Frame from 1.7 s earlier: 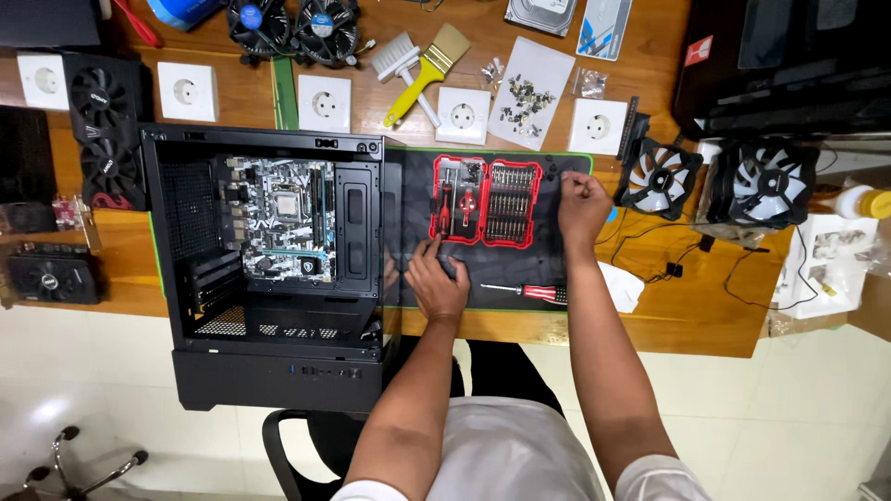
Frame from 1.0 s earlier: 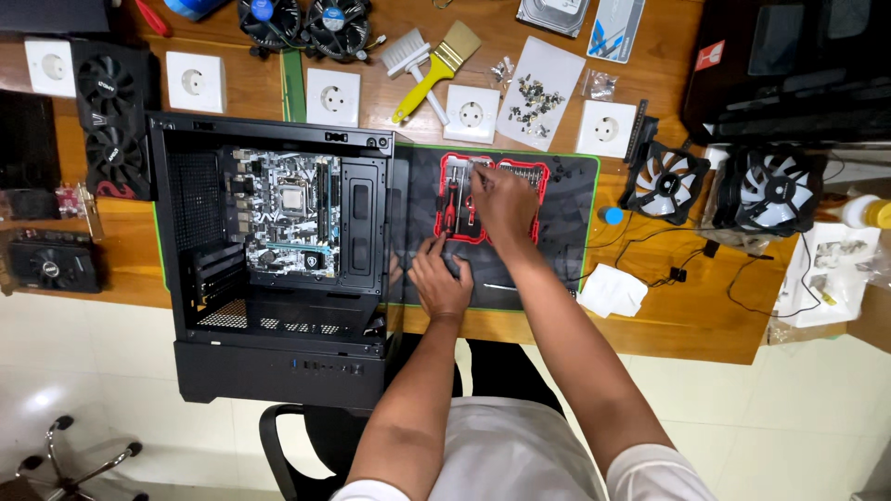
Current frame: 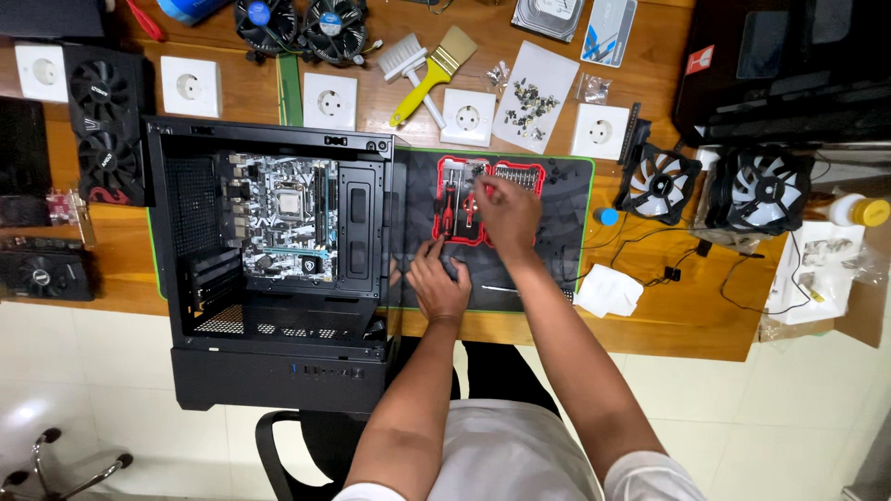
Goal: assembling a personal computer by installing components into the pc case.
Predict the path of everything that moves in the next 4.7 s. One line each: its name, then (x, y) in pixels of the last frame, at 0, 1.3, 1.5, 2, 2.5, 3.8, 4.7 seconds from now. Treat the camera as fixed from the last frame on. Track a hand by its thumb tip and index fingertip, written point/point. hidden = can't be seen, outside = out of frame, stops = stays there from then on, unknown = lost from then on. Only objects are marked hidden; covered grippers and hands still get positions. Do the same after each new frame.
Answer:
right hand: (476, 186)/(475, 183) (556, 250)/(560, 245) (521, 235)/(525, 231) (478, 199)/(478, 184) (483, 186)/(482, 177) (487, 181)/(489, 186) (504, 197)/(494, 191)

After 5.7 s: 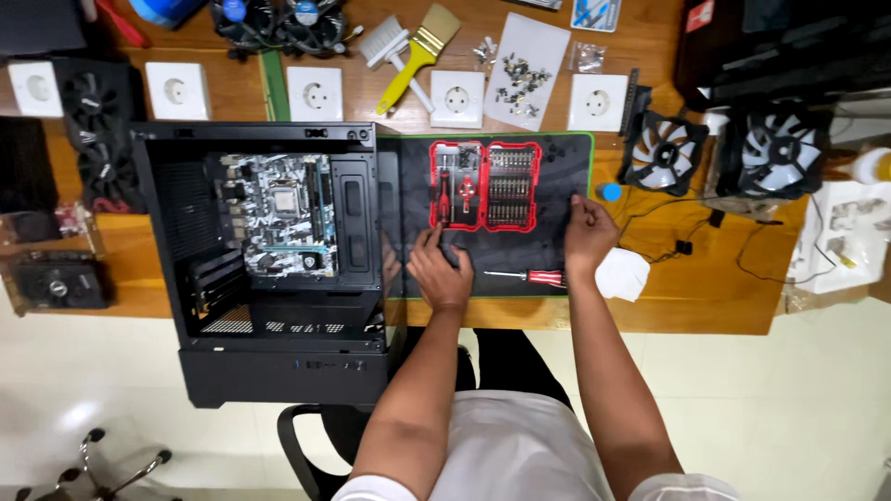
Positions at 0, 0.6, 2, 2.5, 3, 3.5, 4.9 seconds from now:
right hand: (573, 200)/(575, 197) (478, 181)/(475, 175) (489, 167)/(489, 172) (492, 166)/(489, 172) (485, 167)/(484, 169) (487, 172)/(493, 174) (480, 167)/(481, 167)

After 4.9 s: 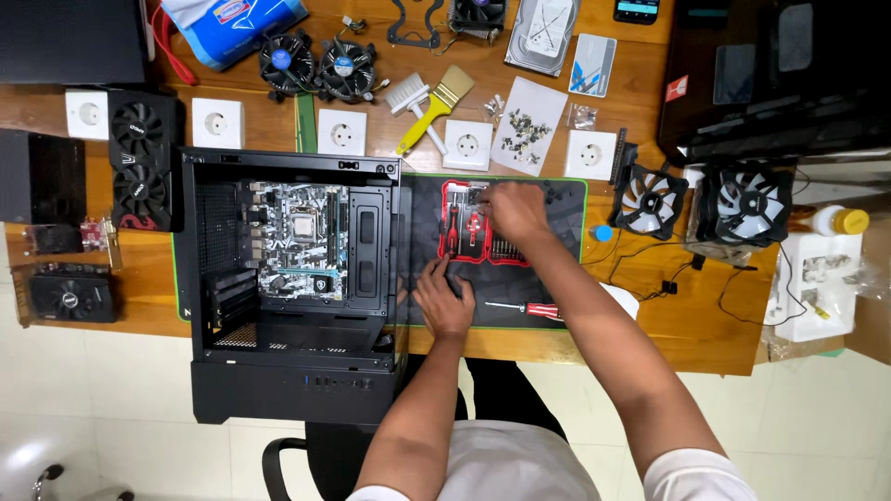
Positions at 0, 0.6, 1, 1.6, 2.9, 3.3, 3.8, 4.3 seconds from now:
left hand: (457, 281)/(447, 257) (456, 284)/(446, 261) (462, 276)/(447, 254) (469, 276)/(452, 250) (477, 292)/(455, 250) stops
right hand: (482, 207)/(483, 207) (489, 209)/(486, 205) (482, 211)/(481, 207) (491, 207)/(493, 206) (557, 241)/(561, 237) (546, 239)/(550, 235) (466, 240)/(473, 210) (466, 236)/(482, 201)

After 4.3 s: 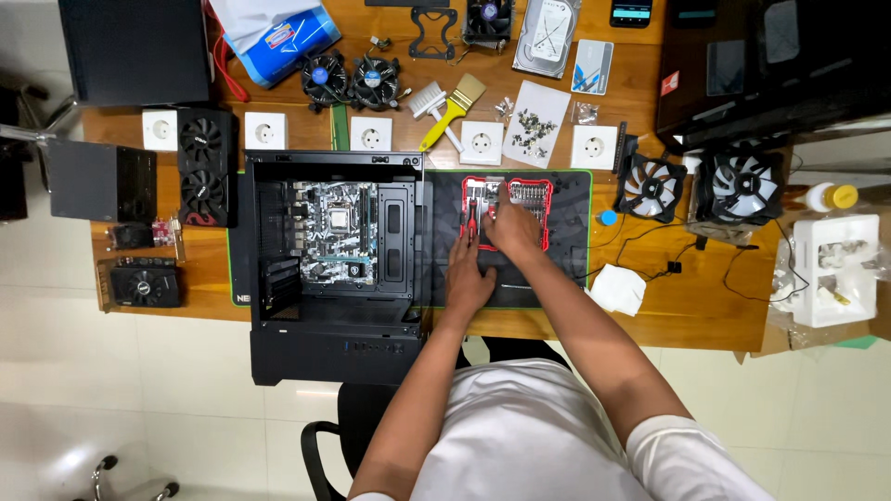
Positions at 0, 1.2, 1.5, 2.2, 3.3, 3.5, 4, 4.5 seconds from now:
right hand: (487, 219)/(501, 188) (488, 214)/(491, 195) (496, 204)/(495, 189) (498, 200)/(496, 193) (499, 202)/(500, 201) (515, 196)/(512, 192) (502, 197)/(498, 192) (500, 199)/(498, 197)

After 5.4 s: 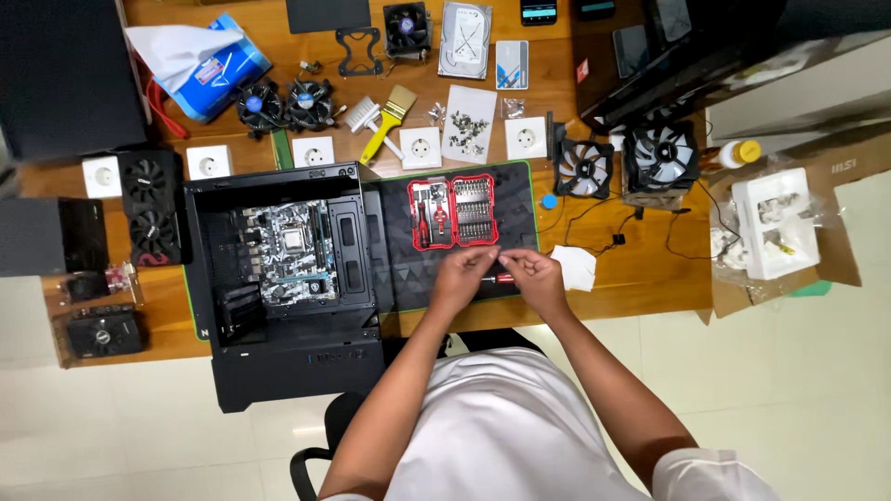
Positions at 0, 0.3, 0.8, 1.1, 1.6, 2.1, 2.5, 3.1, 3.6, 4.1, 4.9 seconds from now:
red-handled screwdriver: (501, 278) (501, 278) (501, 278) (501, 278) (501, 278) (501, 278) (501, 278) (501, 278) hidden hidden (485, 265)
left hand: (498, 251)/(499, 244) (461, 243)/(460, 233) (470, 270)/(467, 257) (463, 281)/(457, 268) (460, 292)/(454, 278) (461, 292)/(457, 277) (462, 292)/(456, 278) (474, 272)/(473, 258) (526, 270)/(526, 252) (478, 286)/(478, 274) (460, 306)/(451, 287)
right hand: (502, 258)/(503, 250) (524, 269)/(526, 262) (517, 243)/(516, 239) (502, 217)/(503, 211) (493, 193)/(493, 187) (493, 194)/(494, 190) (492, 192)/(493, 190) (508, 223)/(505, 221) (517, 262)/(521, 269) (487, 283)/(487, 268) (493, 275)/(491, 273)

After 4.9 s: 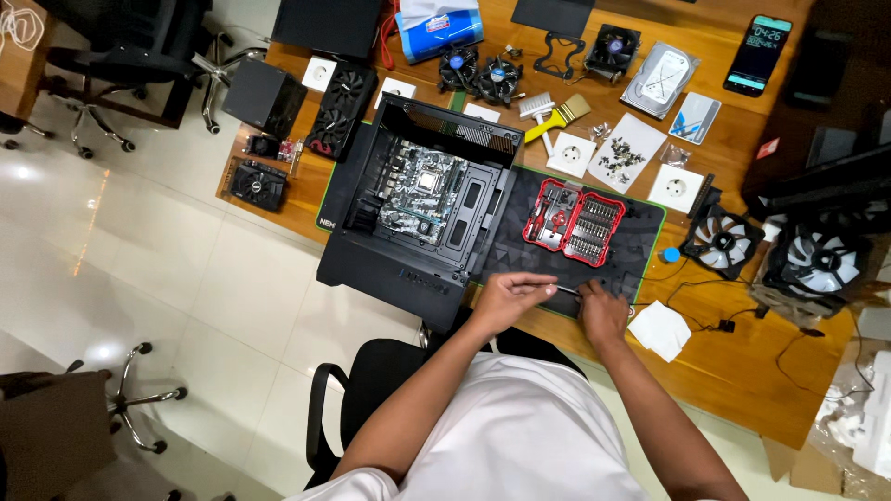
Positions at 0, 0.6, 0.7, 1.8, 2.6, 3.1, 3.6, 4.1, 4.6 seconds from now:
red-handled screwdriver: (574, 291) (572, 314) (554, 313) (404, 257) (410, 235) (407, 227) (405, 223) (431, 240) (436, 225)
left hand: (554, 293)/(552, 276) (535, 275)/(536, 260) (530, 276)/(531, 261) (419, 234)/(433, 224) (414, 220)/(425, 213) (416, 217)/(428, 212) (417, 211)/(429, 208) (421, 208)/(432, 204) (437, 194)/(433, 201)
right hand: (581, 299)/(580, 297) (572, 302)/(573, 288) (555, 308)/(550, 289) (405, 272)/(410, 252) (404, 247)/(412, 236) (403, 260)/(411, 229) (405, 252)/(411, 224) (424, 253)/(438, 241) (432, 255)/(444, 221)

